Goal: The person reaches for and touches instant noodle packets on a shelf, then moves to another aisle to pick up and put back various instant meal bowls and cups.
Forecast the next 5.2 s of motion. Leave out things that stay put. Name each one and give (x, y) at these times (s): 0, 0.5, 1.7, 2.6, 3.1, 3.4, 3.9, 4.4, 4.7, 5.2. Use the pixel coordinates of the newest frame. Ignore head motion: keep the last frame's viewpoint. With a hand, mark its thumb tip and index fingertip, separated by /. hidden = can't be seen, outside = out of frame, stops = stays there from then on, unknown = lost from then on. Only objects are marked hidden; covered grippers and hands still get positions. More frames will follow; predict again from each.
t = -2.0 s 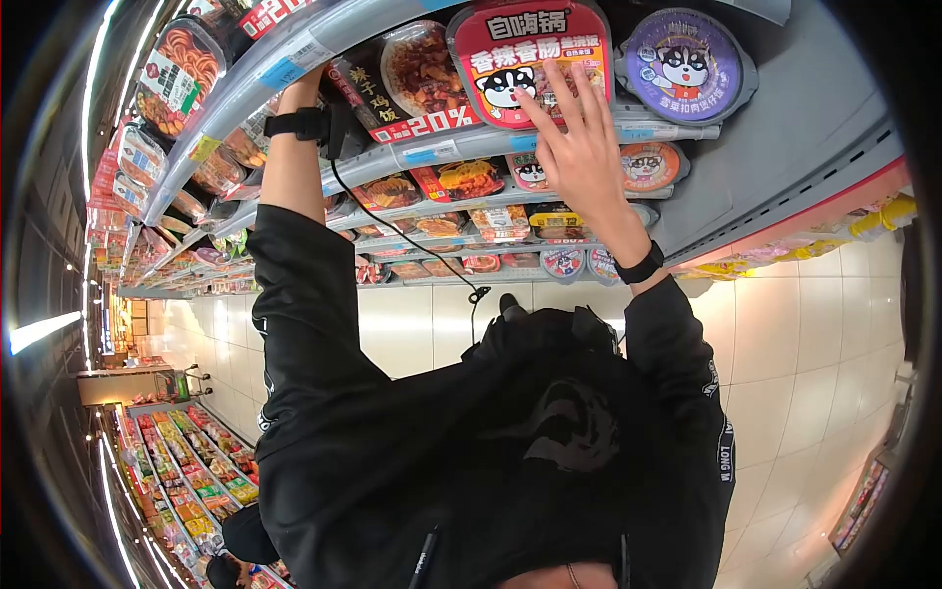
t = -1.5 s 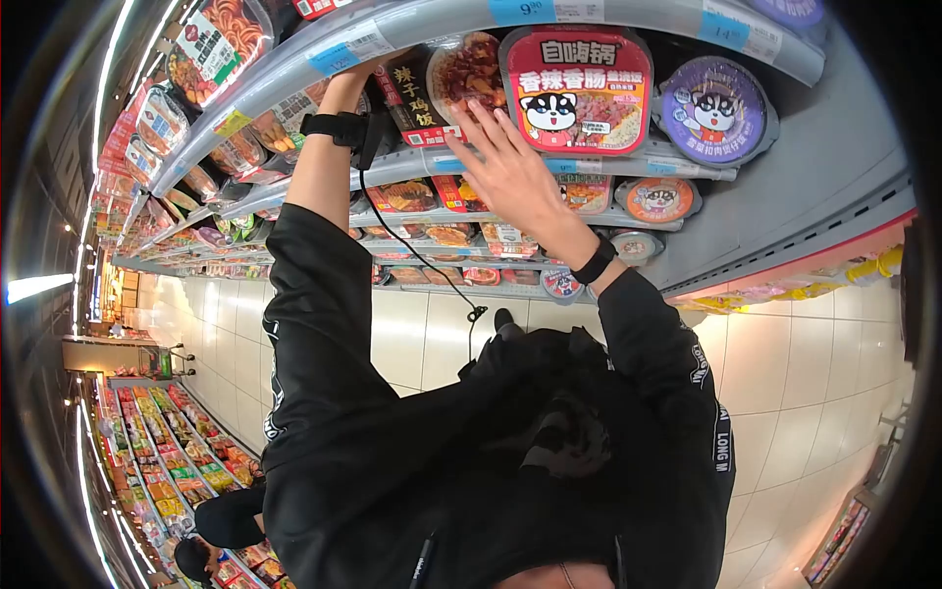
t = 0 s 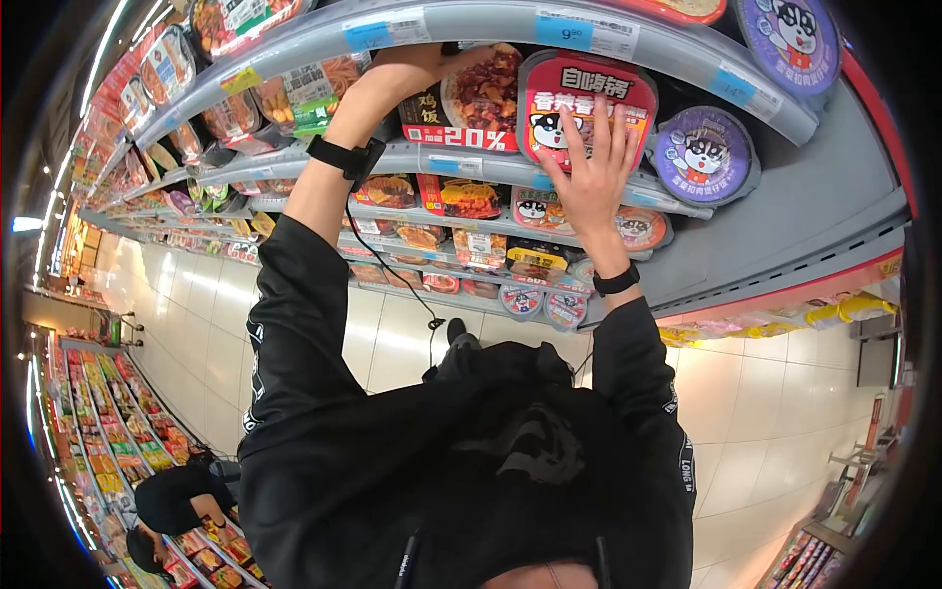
left hand: (484, 56)/(470, 17) (490, 52)/(479, 13) (458, 13)/outside (448, 5)/outside (446, 9)/outside (459, 30)/(451, 13) (564, 112)/(563, 46) (567, 115)/(531, 84) (572, 115)/(553, 63) (560, 130)/(556, 69)
right hand: (542, 150)/(563, 109) (550, 155)/(568, 120) (556, 158)/(569, 122) (555, 156)/(570, 120) (560, 157)/(570, 123) (577, 180)/(576, 152) (600, 189)/(610, 187) (684, 188)/(737, 198) (674, 182)/(730, 184) (674, 225)/(718, 214)

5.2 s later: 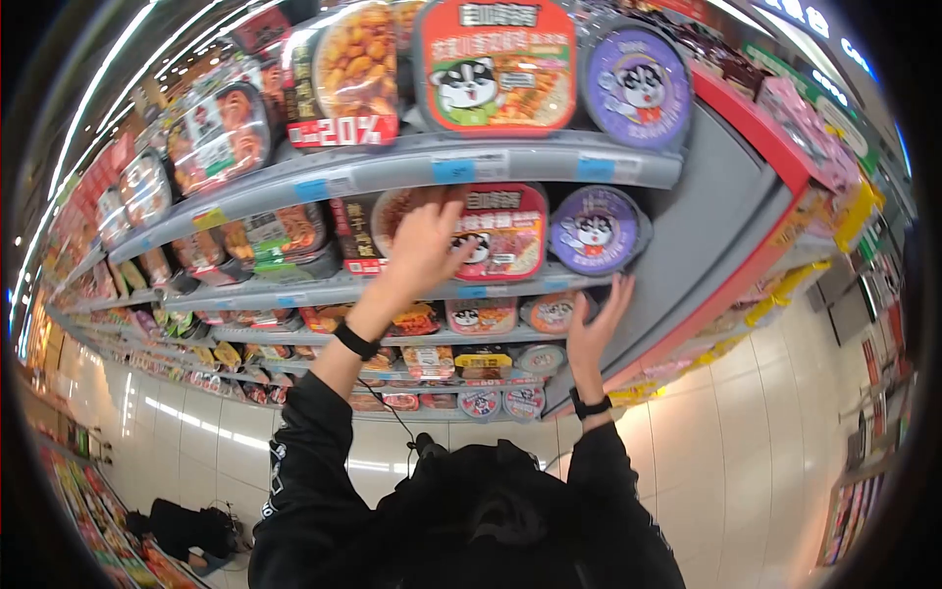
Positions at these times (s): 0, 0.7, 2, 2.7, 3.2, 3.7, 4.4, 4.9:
left hand: (469, 246)/(458, 196) (436, 434)/(431, 421) (367, 11)/(326, 16) outside/(323, 17) (318, 167)/(302, 147) (425, 472)/(424, 478) (388, 481)/(390, 488) (134, 169)/(133, 156)
right hand: (584, 297)/(619, 273) (512, 451)/(510, 428) (504, 443)/(502, 421) (504, 438)/(502, 417) (502, 430)/(501, 411) (494, 434)/(488, 417) (449, 444)/(442, 428) (389, 439)/(384, 425)

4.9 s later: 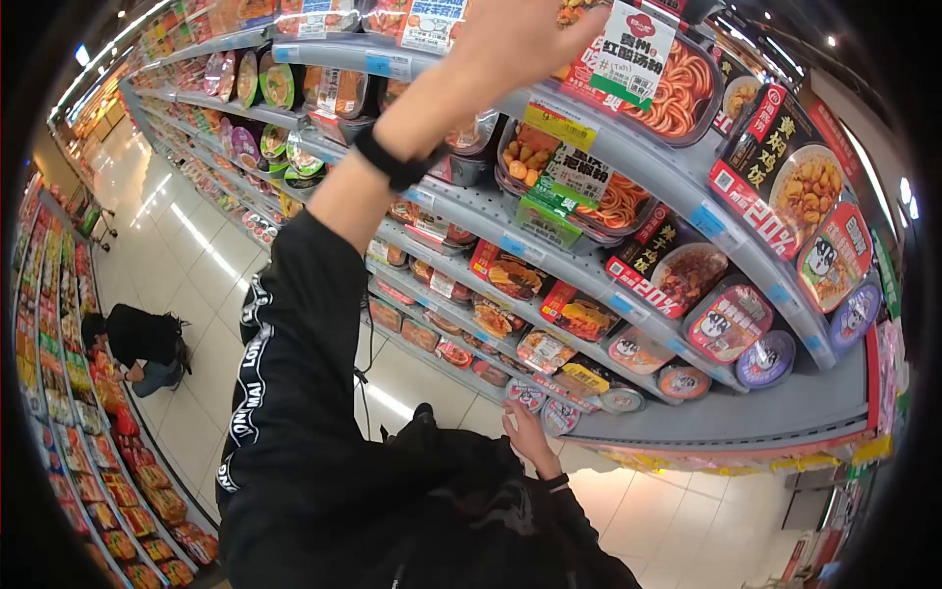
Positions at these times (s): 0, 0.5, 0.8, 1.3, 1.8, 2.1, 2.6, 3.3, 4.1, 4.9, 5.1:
clear noodle tray with white and green label: (633, 62) (628, 70) (626, 74) (623, 77) (618, 99) (557, 88) (601, 91) (657, 99) stops
left hand: (612, 3)/outside (647, 29)/outside (657, 29)/(617, 5) (644, 15)/(629, 16) (625, 20)/(620, 0) (634, 28)/outside (501, 277)/(509, 249) (542, 432)/(568, 402) (468, 429)/(476, 406) (342, 291)/(347, 278) (366, 237)/(368, 229)
right hand: (505, 419)/(506, 403) (504, 415)/(508, 399) (515, 417)/(517, 401) (521, 409)/(523, 395) (525, 405)/(528, 391) (532, 414)/(537, 398) (539, 414)/(541, 400) (530, 381)/(506, 375) (480, 403)/(468, 397) (434, 330)/(442, 322) (453, 280)/(467, 270)

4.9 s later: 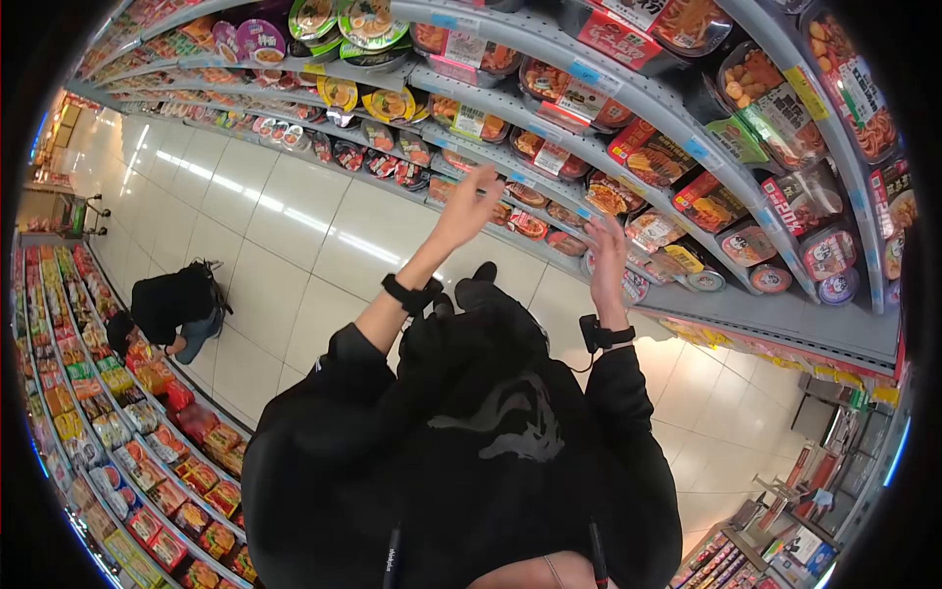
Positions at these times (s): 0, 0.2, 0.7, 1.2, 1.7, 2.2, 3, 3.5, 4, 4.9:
left hand: (501, 189)/(493, 171) (516, 119)/(505, 108) (533, 94)/(514, 72) (535, 102)/(513, 70) (535, 103)/(522, 76) (534, 106)/(521, 85) (530, 96)/(517, 84) (598, 169)/(601, 145) (619, 172)/(606, 144) (614, 177)/(612, 149)
right hand: (604, 227)/(602, 215) (624, 173)/(627, 160) (606, 131)/(608, 132) (610, 129)/(610, 132) (606, 130)/(608, 136) (607, 131)/(610, 136) (603, 135)/(610, 137) (645, 191)/(669, 186) (650, 189)/(669, 186) (652, 196)/(668, 192)

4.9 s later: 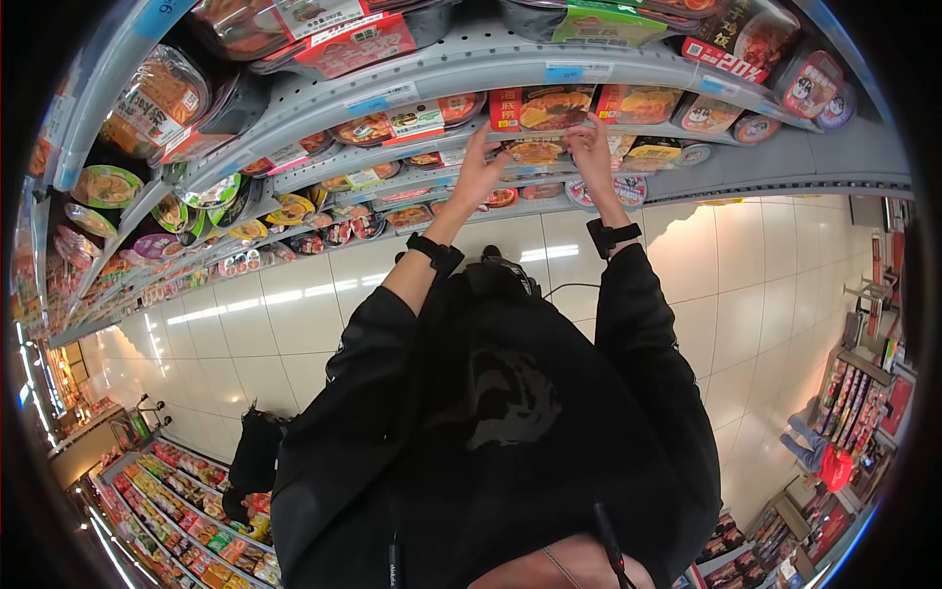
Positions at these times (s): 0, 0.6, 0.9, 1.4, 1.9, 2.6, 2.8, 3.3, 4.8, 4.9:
left hand: (509, 151)/(491, 119) (389, 167)/(384, 160) (295, 179)/(286, 179) (242, 199)/(236, 192) (250, 186)/(243, 175) (194, 228)/(195, 221) (206, 222)/(207, 217) (210, 216)/(210, 207) (202, 208)/(206, 204) (202, 217)/(202, 208)
right hand: (569, 134)/(586, 114) (512, 166)/(518, 146) (431, 173)/(426, 152) (356, 200)/(350, 168) (312, 176)/(337, 140) (267, 214)/(263, 198) (249, 220)/(248, 187) (243, 214)/(248, 182) (237, 209)/(244, 194) (238, 213)/(244, 196)

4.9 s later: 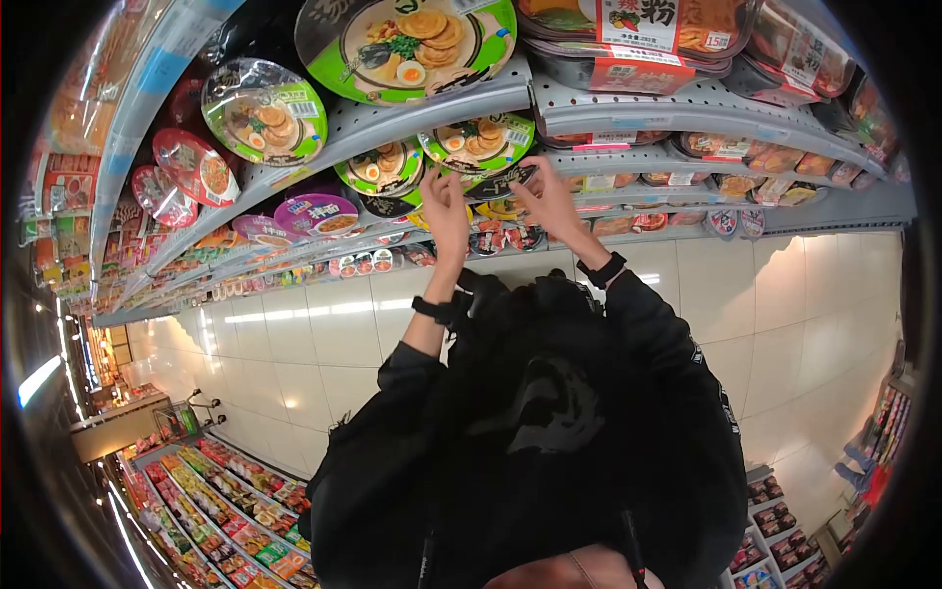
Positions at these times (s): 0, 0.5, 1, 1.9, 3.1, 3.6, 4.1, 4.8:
left hand: (458, 178)/(444, 168) (484, 192)/(470, 191) (382, 227)/(389, 227) (389, 201)/(393, 210) (384, 192)/(384, 200) (381, 190)/(382, 197) (381, 190)/(387, 196) (387, 196)/(389, 204)
right hand: (514, 185)/(524, 167) (515, 181)/(522, 162) (523, 203)/(525, 194) (596, 313)/(600, 314) (563, 289)/(558, 283) (594, 297)/(593, 294) (444, 201)/(440, 194) (414, 187)/(421, 189)

